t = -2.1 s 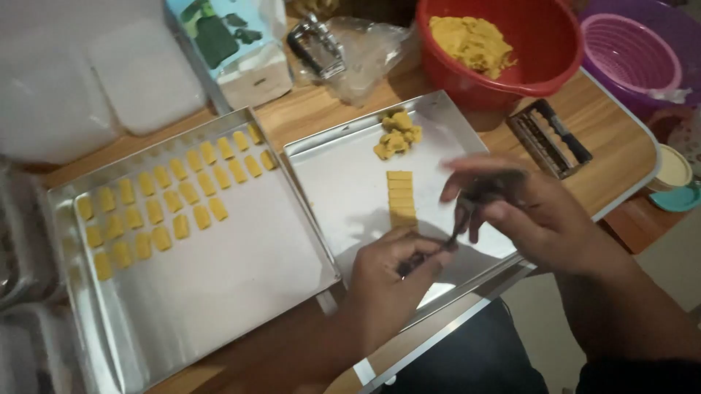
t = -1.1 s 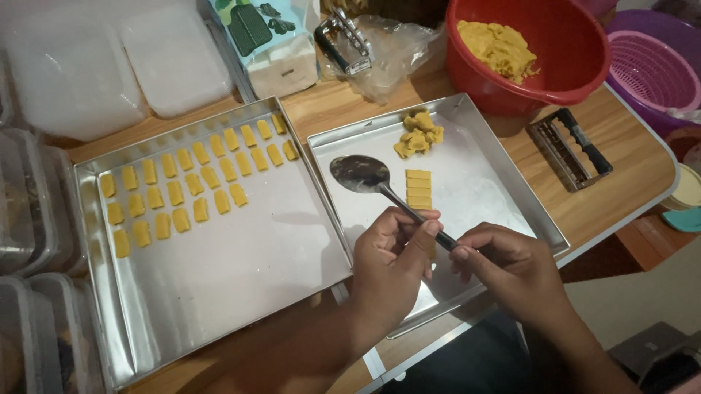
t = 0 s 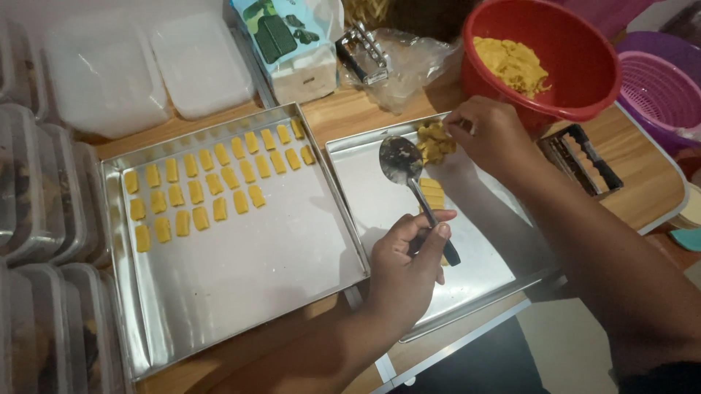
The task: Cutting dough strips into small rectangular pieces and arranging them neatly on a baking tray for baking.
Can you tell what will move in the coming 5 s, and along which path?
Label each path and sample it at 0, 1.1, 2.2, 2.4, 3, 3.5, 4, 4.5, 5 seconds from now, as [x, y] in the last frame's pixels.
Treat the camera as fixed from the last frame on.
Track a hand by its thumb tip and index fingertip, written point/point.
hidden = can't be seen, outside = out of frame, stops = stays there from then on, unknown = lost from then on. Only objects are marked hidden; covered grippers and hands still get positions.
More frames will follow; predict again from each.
metal spoon: [417, 194] [428, 193] [549, 219] [527, 212] [491, 205] [483, 206] [484, 206] [481, 208] [475, 209]
left hand: [443, 227]/[454, 217] [447, 228]/[456, 214] [469, 318]/[481, 313] [468, 323]/[484, 309] [455, 334]/[468, 318] [460, 330]/[470, 316] stops
right hand: [449, 129]/[446, 125] [477, 159]/[444, 166] [519, 219]/[517, 220] [492, 217]/[502, 211] [461, 219]/[472, 202] [455, 216]/[463, 206] [460, 218]/[465, 211] [459, 218]/[463, 209] [456, 218]/[458, 208]

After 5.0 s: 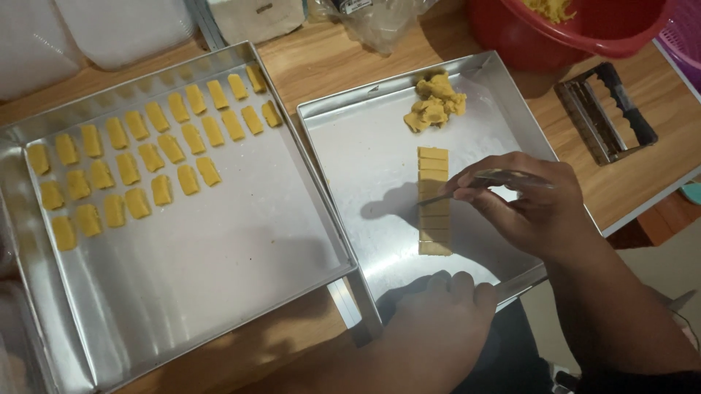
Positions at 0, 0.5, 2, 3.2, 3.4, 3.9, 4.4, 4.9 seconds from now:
metal spoon: [482, 183] [477, 186] [541, 157] [493, 181] [490, 181] [479, 180] [480, 177] [485, 172]
right hand: [457, 194]/[461, 182] [454, 198]/[459, 182] [507, 169]/[509, 163] [463, 192]/[470, 174] [463, 192]/[468, 174] [457, 192]/[459, 173] [460, 190]/[462, 172] [470, 185]/[469, 170]

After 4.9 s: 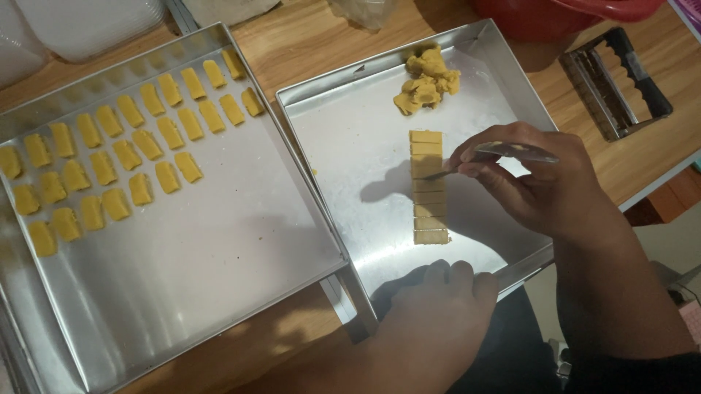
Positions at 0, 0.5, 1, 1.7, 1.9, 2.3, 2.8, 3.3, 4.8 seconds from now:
metal spoon: [481, 156] [488, 151] [501, 152] [488, 158] [487, 159] [482, 159] [472, 159] [478, 152] [490, 138]
right hand: [465, 171]/[464, 155] [471, 167]/[472, 157] [468, 164]/[473, 149] [461, 171]/[463, 152] [459, 172]/[462, 153] [457, 172]/[456, 158] [452, 171]/[450, 157] [456, 169]/[454, 152] [473, 155]/[470, 142]

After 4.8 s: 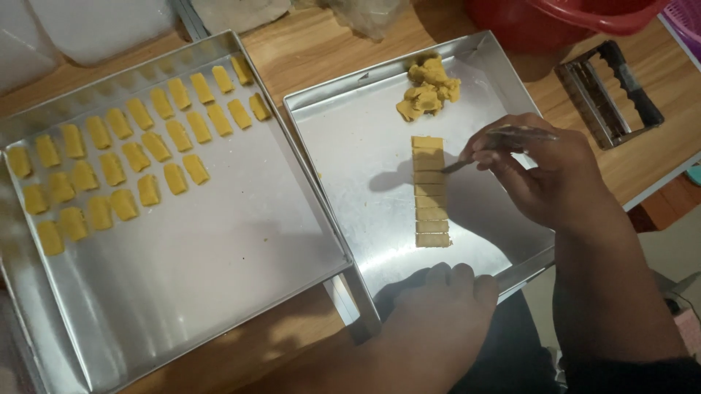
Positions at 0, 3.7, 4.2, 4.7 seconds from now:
metal spoon: [492, 143] [473, 119] [473, 126] [481, 130]
right hand: [476, 160]/[472, 148] [466, 123]/[452, 113] [473, 132]/[454, 125] [471, 139]/[459, 127]

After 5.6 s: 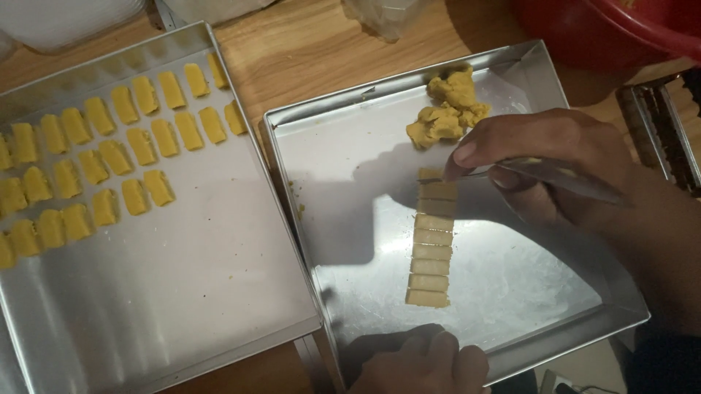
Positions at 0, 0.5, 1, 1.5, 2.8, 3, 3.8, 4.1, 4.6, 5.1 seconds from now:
metal spoon: [515, 167] [500, 177] [493, 175] [487, 181] [495, 183] [321, 263] [385, 295] [396, 287] [394, 257] [416, 235]
left hand: [458, 377]/[451, 387] [444, 381]/[452, 388] [444, 380]/[452, 392] [440, 377]/[451, 391] [460, 288]/[460, 278] [442, 274]/[430, 275] [484, 326]/[492, 315] [466, 321]/[487, 300] [458, 318]/[487, 303] [449, 318]/[485, 301]
right hand: [497, 165]/[474, 156] [483, 175]/[470, 166] [481, 180]/[464, 167] [477, 196]/[458, 173] [558, 202]/[473, 165] [493, 267]/[456, 248] [474, 135]/[464, 108] [478, 112]/[485, 102] [491, 103]/[487, 86] [490, 111]/[522, 109]

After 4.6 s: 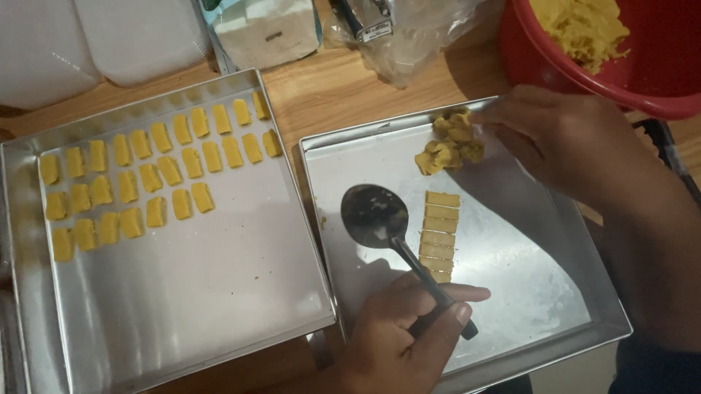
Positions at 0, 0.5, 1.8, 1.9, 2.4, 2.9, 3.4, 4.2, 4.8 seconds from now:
metal spoon: [406, 255] [425, 237] [384, 214] [403, 220] [499, 257] [632, 200] [546, 349] [538, 347] [551, 342]
left hand: [460, 305]/[484, 295] [452, 305]/[483, 294] [424, 284]/[457, 290] [437, 291]/[467, 294] [482, 323]/[506, 325] [421, 320]/[420, 299] [429, 347]/[403, 310] [435, 348]/[401, 308] [437, 346]/[405, 304]
right hand: [486, 136]/[482, 123] [486, 142]/[511, 142] [496, 120]/[465, 102] [500, 131]/[481, 101] [451, 241]/[446, 230] [593, 231]/[568, 170] [590, 381]/[525, 327] [586, 382]/[513, 324] [579, 391]/[519, 320]

